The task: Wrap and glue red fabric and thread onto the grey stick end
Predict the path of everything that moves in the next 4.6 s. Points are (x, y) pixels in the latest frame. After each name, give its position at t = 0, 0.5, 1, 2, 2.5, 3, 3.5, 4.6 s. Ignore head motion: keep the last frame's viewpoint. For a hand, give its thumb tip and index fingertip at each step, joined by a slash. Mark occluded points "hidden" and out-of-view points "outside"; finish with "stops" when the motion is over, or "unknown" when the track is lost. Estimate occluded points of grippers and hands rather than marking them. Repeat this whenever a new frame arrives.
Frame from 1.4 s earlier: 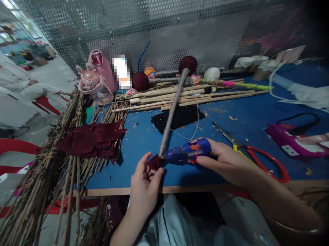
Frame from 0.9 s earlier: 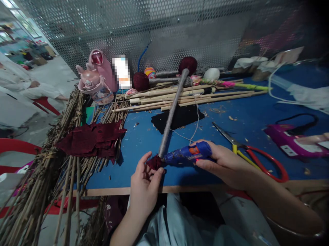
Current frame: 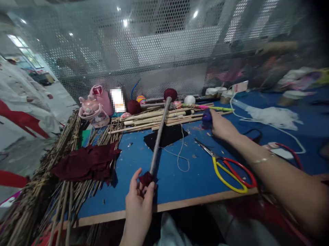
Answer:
blue hot glue gun: (200, 139) (210, 127) (210, 127) (210, 127) (207, 125) (212, 123) (179, 169) (169, 177)
thin grey thread: (179, 155) (179, 155) (179, 155) (184, 151) (181, 165) stops
left hand: (153, 182)/(141, 169) (151, 183)/(139, 168) (152, 184)/(137, 168) (147, 181)/(141, 177) (146, 182)/(141, 178) (145, 181)/(141, 176) (145, 182)/(141, 178) (147, 183)/(141, 178)

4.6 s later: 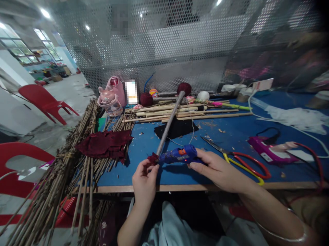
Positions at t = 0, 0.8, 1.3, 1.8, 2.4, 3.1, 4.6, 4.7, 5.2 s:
blue hot glue gun: (181, 156) (226, 126) (222, 116) stops
left hand: (157, 165)/(151, 162) (156, 164)/(151, 160) (156, 168)/(160, 157) (152, 164)/(160, 155) (153, 153)/(138, 144) (155, 157)/(143, 139) (147, 153)/(142, 147) (143, 155)/(138, 149) (145, 157)/(141, 154)
right hand: (190, 163)/(178, 156) (225, 137)/(220, 123) (226, 121)/(226, 116) (163, 142)/(161, 146) (156, 141)/(156, 145) (156, 141)/(156, 145) (160, 139)/(163, 140) (159, 139)/(162, 141) (162, 144)/(165, 144)

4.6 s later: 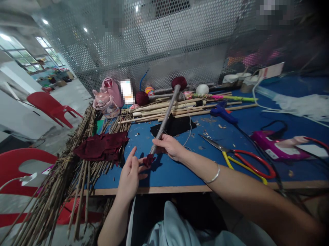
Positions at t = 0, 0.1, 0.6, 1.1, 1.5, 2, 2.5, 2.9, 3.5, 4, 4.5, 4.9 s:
grey wrapped stick with dark red ball and fabric tip: (166, 118) (167, 118) (169, 120) (170, 120) (169, 124) (169, 124) (166, 119) (168, 119) (168, 117) (168, 118) (171, 125) (165, 120)
blue hot glue gun: (221, 112) (221, 112) (221, 112) (221, 112) (221, 112) (222, 102) (208, 150) (192, 158) (199, 159) (227, 113) (225, 116) (225, 116)
left hand: (138, 155)/(136, 148) (135, 157)/(132, 151) (137, 160)/(134, 155) (140, 166)/(139, 163) (137, 162)/(136, 160) (154, 173)/(148, 168) (149, 162)/(146, 159) (149, 160)/(147, 158) (147, 154)/(139, 147) (148, 157)/(139, 149) (161, 175)/(151, 164) (143, 170)/(153, 170)
right hand: (152, 140)/(156, 141) (152, 140)/(156, 141) (156, 144)/(159, 144) (158, 143)/(162, 145) (200, 120)/(204, 120) (222, 109)/(225, 102) (211, 155)/(195, 156) (197, 159)/(185, 168) (202, 160)/(189, 166) (230, 122)/(229, 112) (176, 141)/(175, 145) (157, 134)/(158, 137)

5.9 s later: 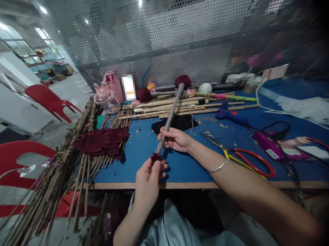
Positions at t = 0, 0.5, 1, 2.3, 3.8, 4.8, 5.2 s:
thin grey thread: (192, 127) (192, 127) (192, 127) (192, 127) (166, 134) (187, 136) (137, 130)
left hand: (159, 160)/(162, 157) (161, 156)/(154, 148) (166, 157)/(146, 141) (163, 158)/(162, 155) (153, 152)/(153, 153) (152, 158)/(150, 151) (153, 160)/(152, 153)
right hand: (163, 133)/(163, 132) (163, 134)/(163, 133) (166, 132)/(165, 129) (160, 133)/(163, 134) (166, 137)/(168, 140) (163, 157)/(164, 151) (130, 110)/(132, 107)

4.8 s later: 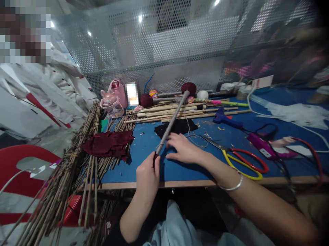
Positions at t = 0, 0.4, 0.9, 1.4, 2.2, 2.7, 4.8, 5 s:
thin grey thread: (189, 137) (146, 131) (176, 126) (167, 137) (168, 151) (169, 156) (167, 144) (167, 144)
left hand: (157, 158)/(155, 152) (159, 160)/(157, 153) (157, 153)/(157, 148) (151, 149)/(152, 150) (155, 154)/(155, 159) (151, 156)/(149, 159) unknown
right hand: (168, 158)/(169, 152) (138, 114)/(140, 111) (163, 159)/(158, 147) (167, 159)/(161, 157) (165, 164)/(162, 170) (170, 175)/(168, 173) (160, 114)/(163, 120) (179, 101)/(181, 95)

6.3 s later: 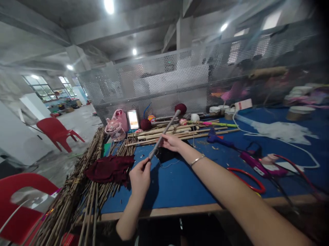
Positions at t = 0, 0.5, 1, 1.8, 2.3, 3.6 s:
grey wrapped stick with dark red ball and fabric tip: (164, 133) (165, 133) (168, 135) (165, 145) stops
thin grey thread: (171, 163) (178, 159) (182, 161) stops
left hand: (149, 164)/(149, 160) (150, 161)/(147, 156) (157, 172)/(156, 165) (155, 185)/(134, 172) (154, 185)/(151, 178) (154, 176)/(151, 176)
right hand: (160, 137)/(159, 141) (156, 164)/(155, 169) (161, 150)/(161, 161) (154, 178)/(153, 180) (154, 177)/(153, 179) (157, 166)/(160, 168)

